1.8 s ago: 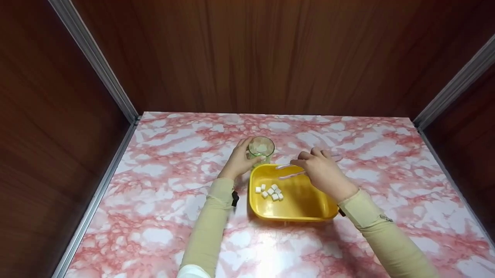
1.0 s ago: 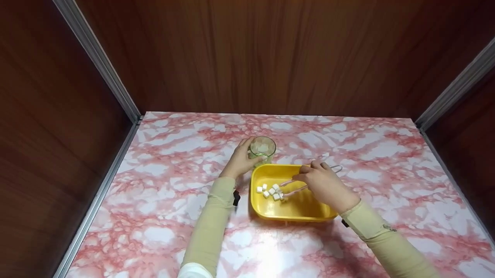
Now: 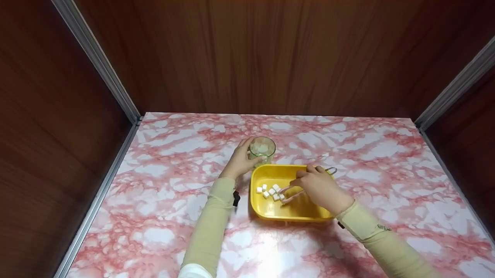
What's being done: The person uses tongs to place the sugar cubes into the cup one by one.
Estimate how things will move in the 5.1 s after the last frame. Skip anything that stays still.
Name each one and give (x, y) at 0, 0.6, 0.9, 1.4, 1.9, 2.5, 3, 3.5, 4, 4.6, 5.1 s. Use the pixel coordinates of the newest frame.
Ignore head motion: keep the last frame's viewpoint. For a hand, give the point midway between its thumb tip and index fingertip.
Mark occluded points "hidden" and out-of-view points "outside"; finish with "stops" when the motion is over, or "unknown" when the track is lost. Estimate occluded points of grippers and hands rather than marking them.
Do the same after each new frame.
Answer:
pale pink tongs: (306, 184) (306, 185) (306, 185) (306, 185) (306, 185) (308, 183) (310, 176) (309, 165) (306, 154) (303, 144) (298, 141)
white sugar cube: (282, 197) (283, 198) (284, 200) (284, 201) (284, 200) (286, 198) (285, 188) (281, 177) (278, 164) (275, 152) (271, 148)
right hand: (303, 184) (303, 185) (302, 187) (301, 188) (300, 188) (304, 185) (307, 175) (304, 166) (301, 154) (296, 144) (292, 139)

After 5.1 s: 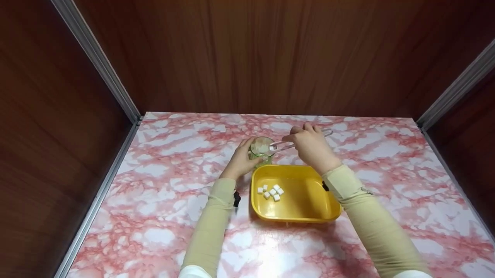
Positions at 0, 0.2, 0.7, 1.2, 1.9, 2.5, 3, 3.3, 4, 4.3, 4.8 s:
pale pink tongs: (299, 141) (299, 141) (300, 142) (300, 143) (302, 151) (302, 163) (299, 172) (294, 176) (290, 181) stops
right hand: (293, 140) (293, 140) (294, 140) (293, 141) (294, 149) (297, 161) (295, 173) (289, 176) (286, 182) stops

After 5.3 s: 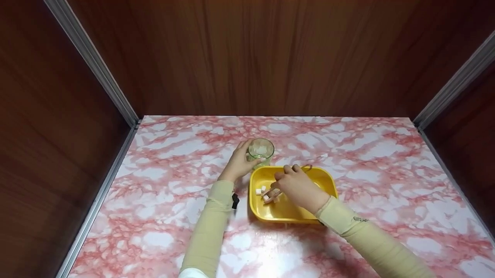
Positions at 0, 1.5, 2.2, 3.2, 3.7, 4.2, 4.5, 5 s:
pale pink tongs: (287, 182) (300, 174) (314, 166) (315, 157) (309, 150) (305, 144) (301, 143) (296, 141)
white sugar cube: (266, 198) (276, 187) (288, 178) (288, 167) (282, 160) (276, 152) (273, 151) (269, 150)
right hand: (282, 186) (294, 176) (308, 167) (308, 157) (303, 151) (297, 144) (294, 144) (290, 142)

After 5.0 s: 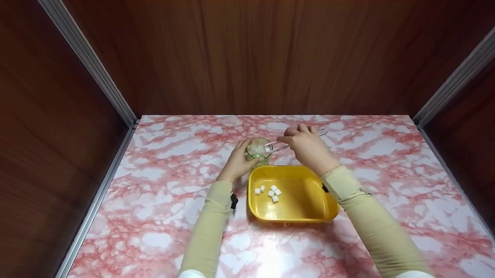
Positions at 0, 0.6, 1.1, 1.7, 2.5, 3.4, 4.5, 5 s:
pale pink tongs: (295, 141) (294, 142) (295, 143) (295, 143) (300, 146) (305, 166) (299, 184) (299, 184)
right hand: (289, 141) (288, 141) (288, 142) (288, 143) (293, 146) (300, 165) (295, 185) (295, 186)

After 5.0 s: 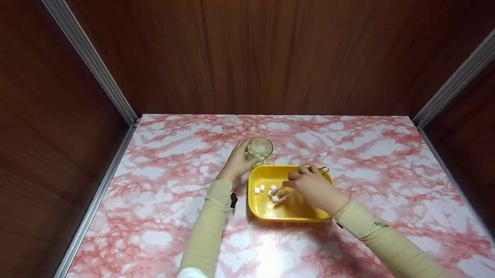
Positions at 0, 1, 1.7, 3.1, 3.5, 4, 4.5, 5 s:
pale pink tongs: (299, 184) (299, 186) (298, 186) (300, 184) (304, 180) (311, 174) (314, 170) (315, 158)
white sugar cube: (275, 198) (275, 200) (275, 200) (278, 200) (280, 195) (285, 187) (287, 182) (285, 170)
right hand: (295, 185) (294, 188) (292, 189) (294, 188) (298, 182) (304, 175) (308, 171) (308, 159)

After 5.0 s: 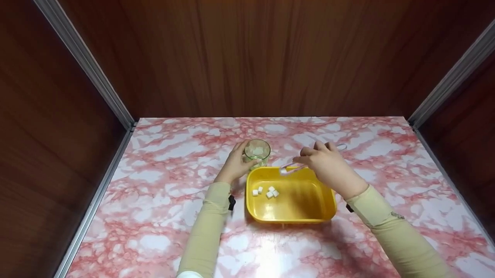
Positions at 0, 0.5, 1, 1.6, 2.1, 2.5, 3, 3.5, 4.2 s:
pale pink tongs: (312, 159) (305, 149) (301, 144) (292, 142) (290, 142) (290, 143) (291, 143) (296, 145) (303, 154)
white sugar cube: (283, 171) (277, 160) (272, 153) (264, 150) (263, 150) hidden hidden hidden hidden
right hand: (305, 160) (300, 149) (293, 145) (286, 142) (285, 143) (284, 142) (285, 142) (289, 144) (297, 152)

